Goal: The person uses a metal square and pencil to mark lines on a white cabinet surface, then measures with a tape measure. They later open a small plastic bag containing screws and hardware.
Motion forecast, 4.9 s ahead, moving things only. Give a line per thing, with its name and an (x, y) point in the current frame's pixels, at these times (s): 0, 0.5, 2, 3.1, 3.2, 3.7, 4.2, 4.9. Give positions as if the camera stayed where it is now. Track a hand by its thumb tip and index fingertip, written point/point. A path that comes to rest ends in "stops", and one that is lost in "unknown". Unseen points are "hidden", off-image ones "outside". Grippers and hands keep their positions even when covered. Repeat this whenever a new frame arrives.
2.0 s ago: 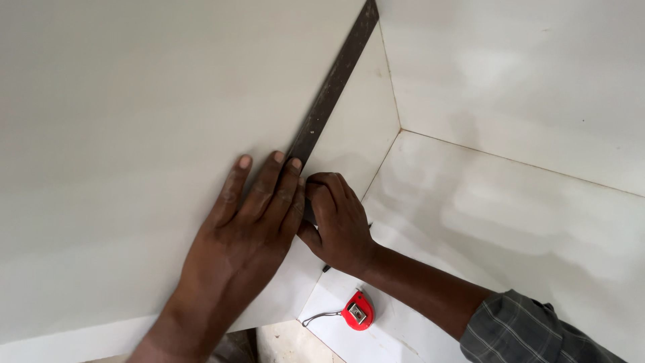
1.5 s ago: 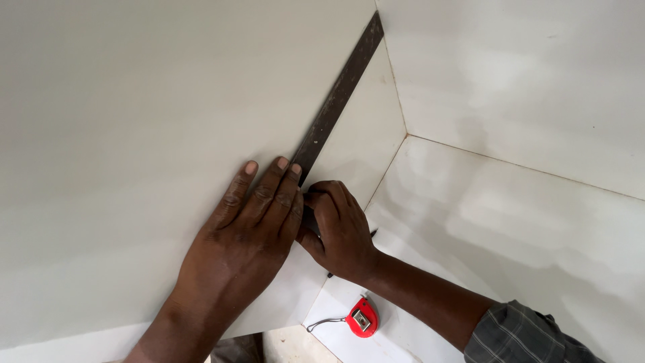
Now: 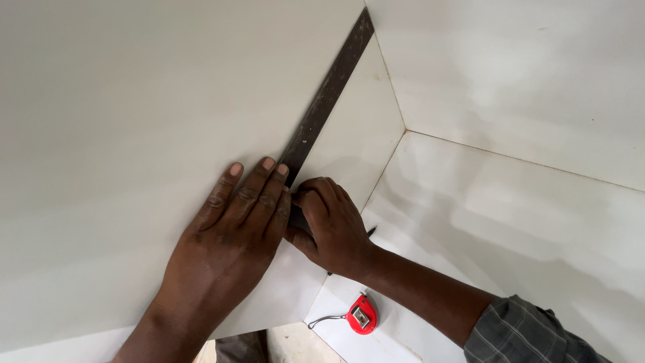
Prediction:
black pencil: (371, 232) (371, 232) (348, 257) (417, 21) (413, 23) (408, 30) (405, 28) (404, 20)
right hand: (285, 229)/(297, 203) (284, 229)/(295, 201) (369, 251)/(369, 242) (386, 24)/(381, 26) (383, 25)/(377, 26) (377, 32)/(374, 33) (374, 28)/(370, 27) (373, 25)/(371, 31)

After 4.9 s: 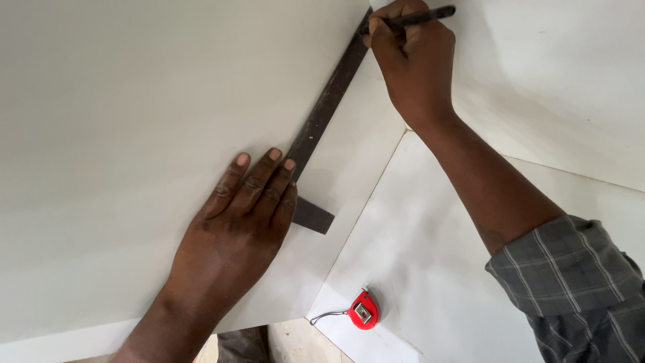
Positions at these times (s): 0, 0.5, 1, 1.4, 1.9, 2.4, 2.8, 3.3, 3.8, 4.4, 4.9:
metal try square: (311, 135) (312, 135) (312, 136) (313, 137) (393, 232) (451, 245) (449, 249) (449, 250) (498, 269) (620, 310) (620, 310)
black pencil: (408, 20) (407, 18) (417, 92) (325, 214) (458, 310) (521, 315) (533, 317) (541, 298) (619, 308) outside outside
red tape measure: (363, 312) (363, 312) (363, 312) (363, 312) (366, 311) (368, 310) (373, 307) (373, 301) (406, 286) (529, 271) (529, 271)
left hand: (275, 208)/(284, 185) (276, 208)/(285, 186) (276, 209)/(284, 186) (278, 211)/(287, 186) (395, 322)/(395, 284) (386, 322)/(356, 287) (389, 320)/(362, 287) (391, 321)/(348, 291) (402, 311)/(396, 293) outside outside
right hand: (378, 25)/(375, 31) (377, 25)/(375, 31) (394, 82)/(394, 76) (294, 236)/(311, 199) (437, 326)/(430, 291) (500, 333)/(498, 297) (500, 336)/(496, 293) (509, 324)/(511, 283) (588, 354)/(593, 314) outside outside

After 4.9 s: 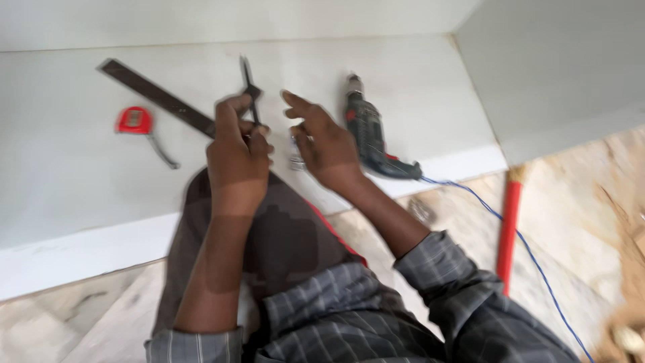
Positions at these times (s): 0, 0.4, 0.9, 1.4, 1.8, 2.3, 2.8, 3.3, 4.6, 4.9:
black pencil: (250, 91) (258, 94) (297, 115) (292, 121) stops
plastic bag of screws: (420, 211) (420, 211) (421, 213) (417, 212) (417, 214) (414, 218) (414, 223) stops
left hand: (255, 134)/(252, 109) (288, 130)/(279, 106) (307, 147)/(298, 135) (311, 156)/(302, 147) (323, 171)/(312, 164) (323, 175)/(313, 165) (360, 212)/(352, 203) (386, 228)/(380, 219) (316, 155)/(364, 171) (317, 156)/(366, 169)
right hand: (298, 133)/(289, 101) (432, 206)/(446, 197) (428, 224)/(427, 222) (419, 214)/(419, 211) (423, 215)/(425, 209) (423, 219)/(423, 217) (422, 227)/(422, 222) (434, 226)/(433, 227) (381, 179)/(373, 173) (393, 183)/(388, 178)

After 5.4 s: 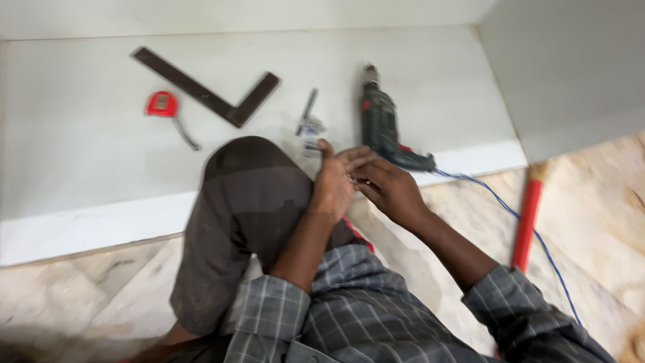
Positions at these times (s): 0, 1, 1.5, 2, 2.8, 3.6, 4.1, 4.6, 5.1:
small clear hardware packet: (312, 149) (312, 149) (307, 133) outside outside outside outside outside outside
few small screws: (352, 178) (117, 137) stops
left hand: (319, 140)/(368, 148) (105, 127)/(122, 122) (162, 153)/(172, 150) outside outside outside outside outside outside
right hand: (357, 187)/(356, 175) (324, 121)/(323, 115) (302, 139)/(308, 128) (10, 214)/outside outside outside outside outside outside

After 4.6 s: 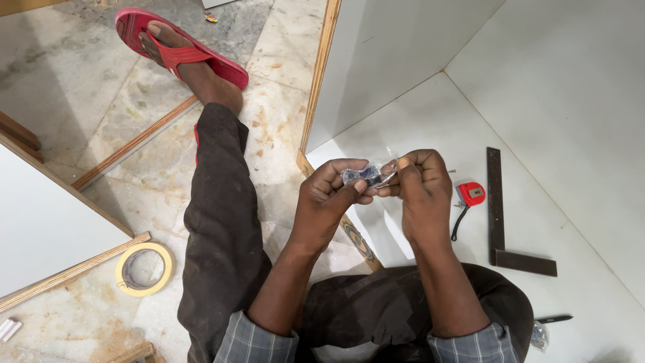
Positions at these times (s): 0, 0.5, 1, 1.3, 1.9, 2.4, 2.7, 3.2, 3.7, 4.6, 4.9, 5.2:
small clear hardware packet: (368, 175) (358, 172) (358, 170) (362, 173) (360, 183) (366, 181) (375, 176) (383, 176) (367, 167) (350, 169) stops
small metal fitting: hidden hidden hidden hidden hidden hidden hidden hidden hidden (378, 176) (397, 168) (396, 162)
left hand: (362, 181)/(363, 166) (355, 176)/(357, 161) (352, 171)/(352, 155) (353, 169)/(355, 151) (353, 174)/(355, 166) (356, 174)/(358, 168) (366, 170)/(371, 165) (384, 178)/(377, 166) (348, 158)/(352, 155) (331, 155)/(333, 157) stops
right hand: (403, 159)/(401, 161) (383, 173)/(380, 164) (389, 173)/(380, 168) (381, 172)/(369, 175) (377, 175)/(374, 168) (378, 176)/(370, 166) (380, 176)/(369, 167) (397, 168)/(379, 166) (381, 174)/(384, 170) (385, 177)/(379, 177) (402, 172)/(402, 170) (376, 175)/(373, 169)

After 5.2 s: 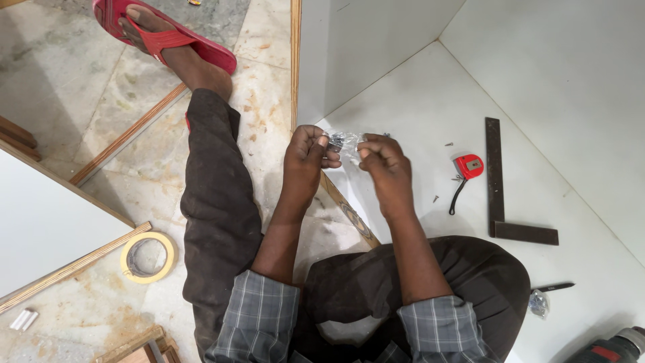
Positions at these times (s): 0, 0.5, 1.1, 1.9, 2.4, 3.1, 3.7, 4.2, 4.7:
small clear hardware packet: (345, 144) (350, 156) (356, 153) (333, 144) (306, 149) hidden hidden hidden hidden
small metal fitting: (387, 135) (387, 135) (387, 135) (387, 135) (383, 137) (352, 132) (353, 138) (351, 139) (398, 135)
small metal fitting: (336, 141) (350, 157) (356, 155) (386, 152) (383, 145) (352, 142) (344, 140) (348, 144) (341, 149)
left hand: (324, 137)/(326, 137) (343, 147)/(341, 147) (344, 151)/(342, 145) (323, 151)/(318, 149) (318, 147)/(315, 139) (355, 152)/(350, 131) (345, 146)/(346, 128) (347, 151)/(345, 136) (341, 152)/(343, 141)
right hand: (369, 152)/(365, 146) (360, 154)/(354, 150) (361, 155)/(356, 157) (390, 152)/(390, 154) (388, 147)/(387, 139) (366, 144)/(364, 133) (355, 149)/(360, 138) (353, 151)/(354, 140) (432, 153)/(434, 141)

